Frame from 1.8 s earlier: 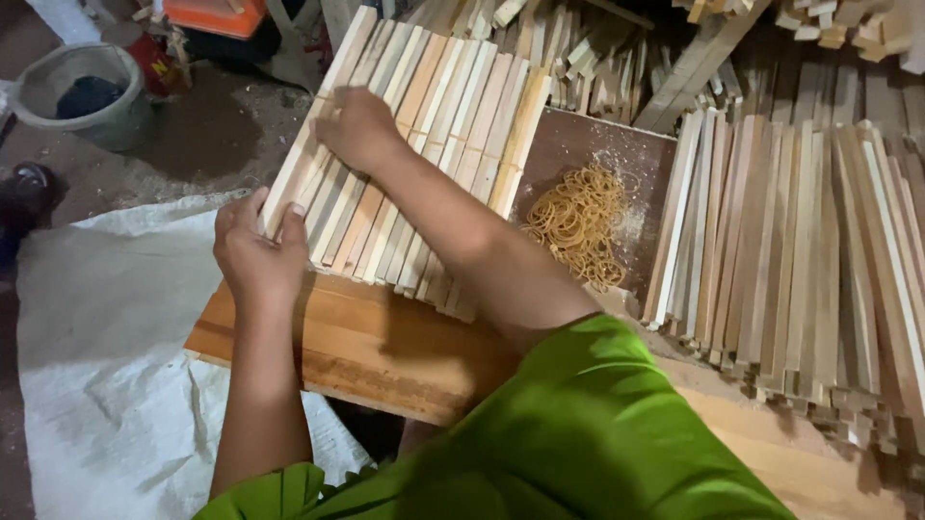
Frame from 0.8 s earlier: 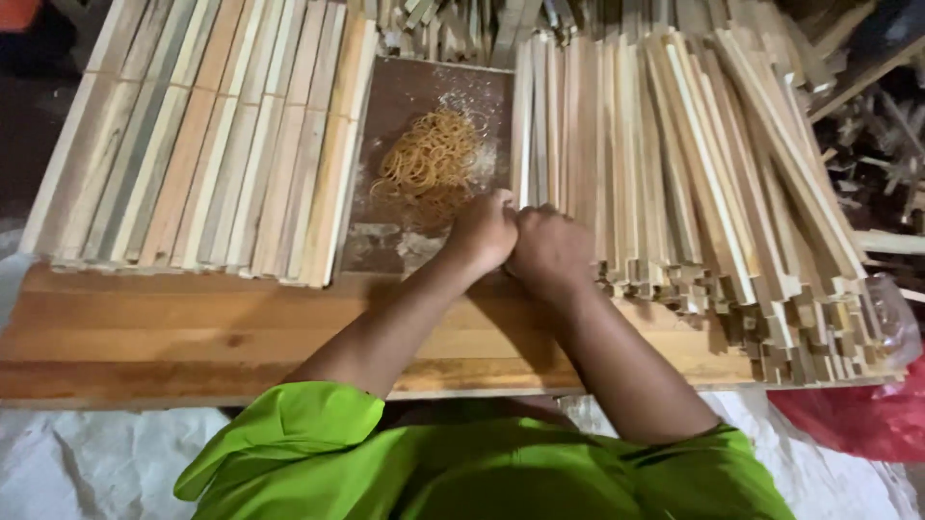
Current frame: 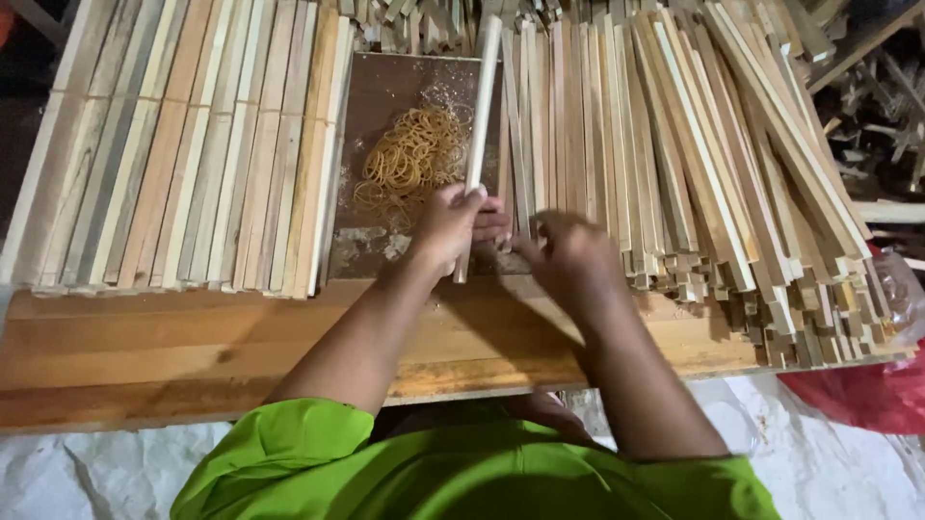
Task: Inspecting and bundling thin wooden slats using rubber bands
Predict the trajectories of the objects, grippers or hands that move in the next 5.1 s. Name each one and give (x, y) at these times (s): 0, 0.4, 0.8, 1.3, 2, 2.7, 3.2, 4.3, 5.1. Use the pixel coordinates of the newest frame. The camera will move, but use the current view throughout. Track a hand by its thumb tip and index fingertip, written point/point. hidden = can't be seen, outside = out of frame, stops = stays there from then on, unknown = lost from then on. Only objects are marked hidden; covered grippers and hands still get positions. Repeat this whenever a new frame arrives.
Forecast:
white and grey slat pair: (477, 147) (472, 144) (482, 134) (486, 142) (418, 143) (375, 150) (432, 157) (467, 174) (427, 185)
yellow rubber band: hidden hidden hidden hidden hidden hidden (465, 170) (502, 4) (409, 64)
left hand: (481, 191)/(480, 193) (475, 182)/(474, 184) (485, 177)/(491, 173) (485, 170)/(501, 160) (415, 135)/(448, 133) (363, 119)/(395, 136) (455, 169)/(455, 162) (463, 160)/(490, 192) (411, 142)/(442, 166)
right hand: (522, 252)/(528, 242) (528, 237)/(542, 244) (515, 260)/(512, 251) (481, 267)/(482, 267) (457, 341)/(459, 330) (446, 234)/(454, 226) (470, 165)/(466, 171) outside (479, 12)/(472, 36)

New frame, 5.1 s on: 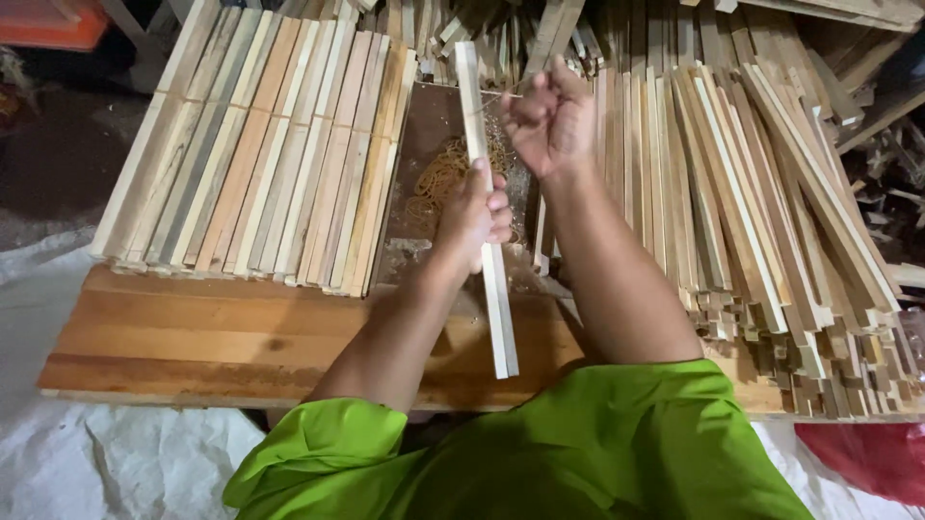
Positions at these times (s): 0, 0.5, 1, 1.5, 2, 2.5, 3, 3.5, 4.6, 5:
white and grey slat pair: (484, 202) (510, 204) (515, 213) (551, 182) (556, 157) (557, 155) (545, 153) (558, 162) (347, 111) (189, 124)
yellow rubber band: (488, 92) (517, 92) (547, 98) (579, 103) (574, 103) (562, 119) (549, 135) (562, 144) (356, 71) (200, 89)
left hand: (479, 161)/(503, 186) (514, 177)/(529, 206) (522, 188)/(536, 219) (539, 207)/(558, 232) (544, 206)/(556, 234) (545, 204)/(554, 225) (541, 196)/(550, 215) (552, 206)/(560, 225) (336, 267)/(310, 231) (163, 248)/(140, 229)
right hand: (558, 55)/(549, 74) (517, 39)/(519, 45) (521, 83)/(505, 88) (595, 62)/(580, 66) (567, 110)/(548, 119) (563, 135)/(543, 153) (558, 146)/(521, 142) (577, 140)/(551, 133) (352, 92)/(370, 67) (189, 108)/(205, 110)

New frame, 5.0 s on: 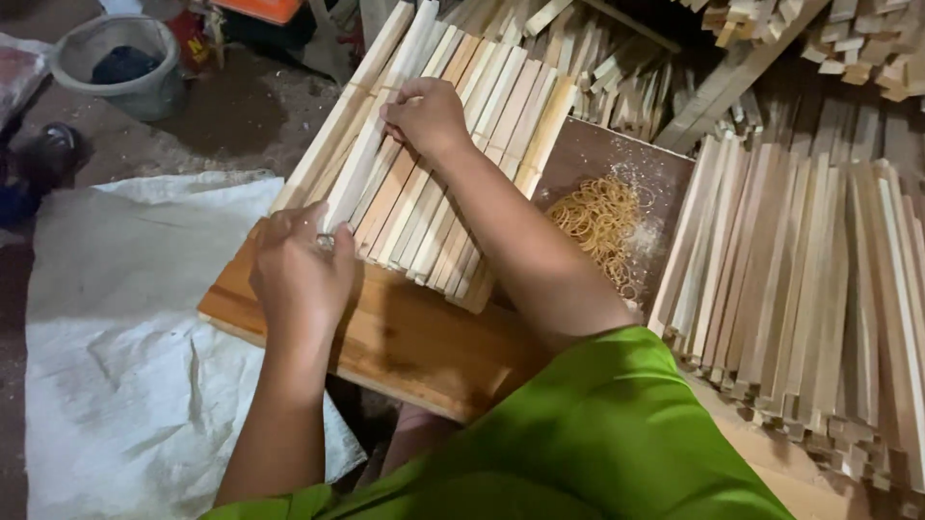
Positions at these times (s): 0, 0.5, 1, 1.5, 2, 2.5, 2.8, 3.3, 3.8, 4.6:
tan slat pair: hidden hidden hidden (715, 235) (727, 233) (733, 244) (731, 243) (757, 244) (768, 232) (767, 220)
left hand: (337, 229)/(322, 206) (316, 219)/(301, 194) (341, 216)/(290, 181) (675, 315)/(685, 276) (677, 300)/(675, 288) (679, 317)/(655, 286) (669, 322)/(658, 290) (660, 332)/(666, 303) (723, 315)/(708, 300) (710, 341)/(699, 325)
right hand: (380, 107)/(394, 111) (369, 115)/(379, 110) (440, 157)/(445, 111) (676, 326)/(692, 305) (678, 327)/(683, 329) (705, 325)/(722, 335) (698, 326)/(715, 333) (746, 307)/(755, 296) (729, 297)/(735, 288) (719, 301)/(721, 291)

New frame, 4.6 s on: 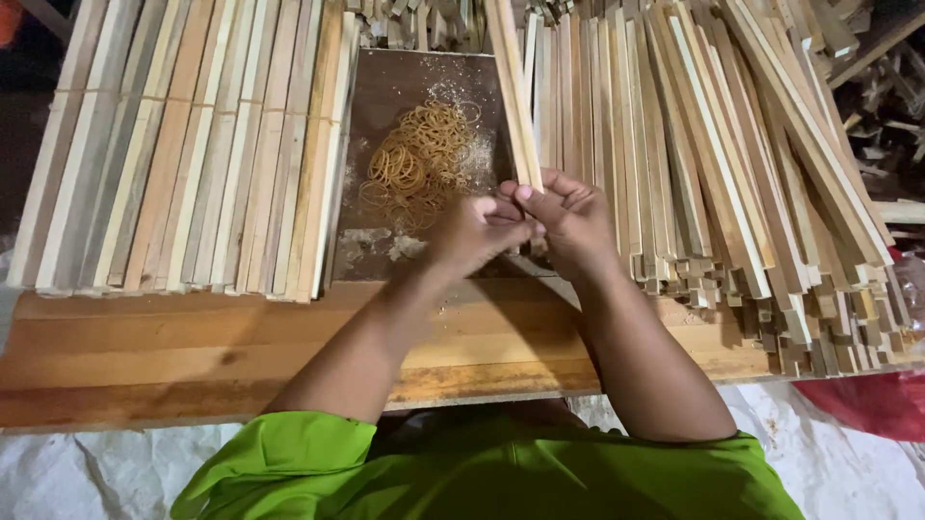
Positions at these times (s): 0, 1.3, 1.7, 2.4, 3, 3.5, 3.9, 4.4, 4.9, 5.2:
tan slat pair: (513, 94) (405, 116) (391, 140) (419, 144) (425, 145) (401, 141) (433, 144) (449, 157) (502, 161) (502, 177)
yellow rubber band: hidden hidden hidden (471, 175) (474, 156) (475, 168) (472, 168) (489, 166) outside outside
left hand: (533, 234)/(523, 222) (414, 125)/(443, 130) (383, 119)/(419, 130) (430, 140)/(449, 159) (454, 155)/(447, 159) (441, 148)/(436, 149) (467, 163)/(461, 163) (479, 159)/(479, 169) (501, 181)/(521, 209) (499, 181)/(511, 222)
right hand: (522, 192)/(524, 181) (452, 282)/(433, 251) (442, 310)/(430, 291) (468, 187)/(476, 190) (486, 152)/(489, 139) (486, 173)/(476, 169) (494, 164)/(484, 171) (522, 145)/(496, 113) outside outside

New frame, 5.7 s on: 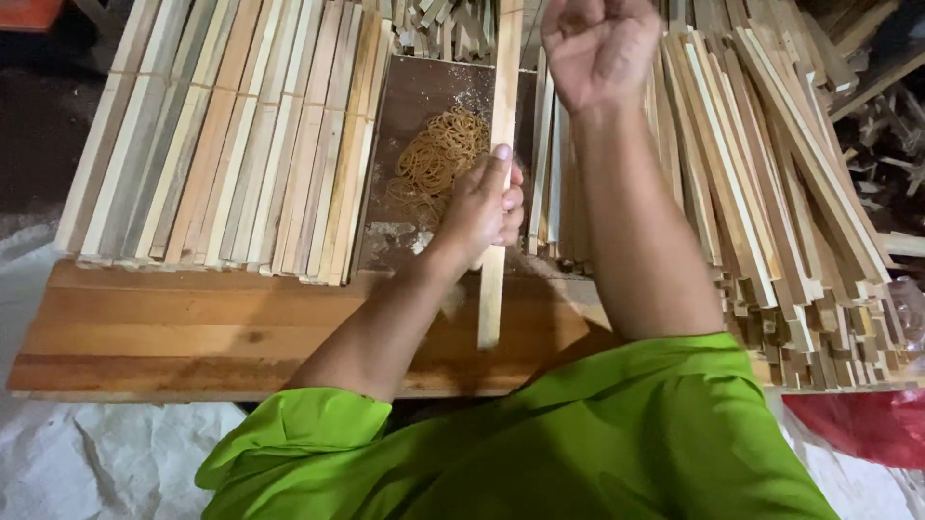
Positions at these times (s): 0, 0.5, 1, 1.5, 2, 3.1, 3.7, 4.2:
tan slat pair: (502, 152) (505, 164) (500, 160) (563, 162) (556, 151) (542, 155) (524, 153) (403, 96)
yellow rubber band: (517, 12) (520, 13) (563, 43) (609, 75) (559, 144) (542, 156) (527, 143) (412, 55)
left hand: (500, 150)/(518, 185) (506, 161)/(518, 194) (504, 157)/(518, 194) (542, 195)/(555, 227) (539, 184)/(552, 212) (535, 186)/(545, 207) (520, 172)/(535, 198) (391, 264)/(348, 216)
right hand: outside/(617, 4) outside (500, 60)/(484, 85) outside/(627, 1) (599, 81)/(547, 93) (537, 158)/(528, 144) (540, 147)/(533, 158) (414, 74)/(419, 73)

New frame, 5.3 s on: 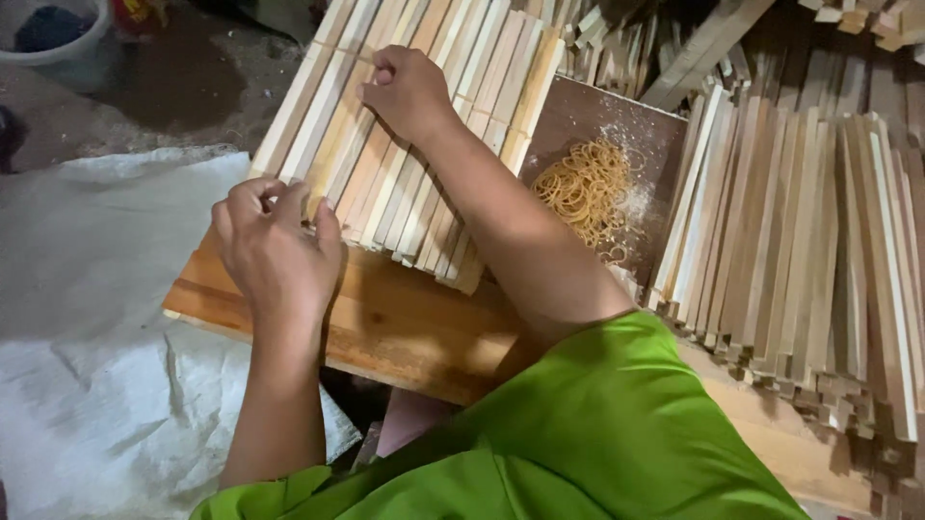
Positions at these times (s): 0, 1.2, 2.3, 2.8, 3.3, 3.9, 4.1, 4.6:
tan slat pair: (357, 98) (379, 109) stops
pale pinkish slat pair: hidden (691, 209) (698, 212) (708, 220) (663, 209) (658, 204) (626, 206) (624, 211)
yellow rubber band: (370, 62) (395, 74) stops
left hand: (317, 206)/(308, 186) (699, 265)/(689, 272) (688, 260)/(678, 252) (700, 263)/(696, 253) (668, 221)/(676, 218) (663, 223)/(681, 229) (633, 179)/(650, 199) (633, 189)/(643, 214)
right hand: (362, 85)/(374, 81) (685, 319)/(686, 311) (652, 336)/(662, 319) (647, 337)/(660, 319) (619, 367)/(647, 325) (618, 357)/(632, 324) (611, 390)/(622, 350) (619, 278)/(618, 274)

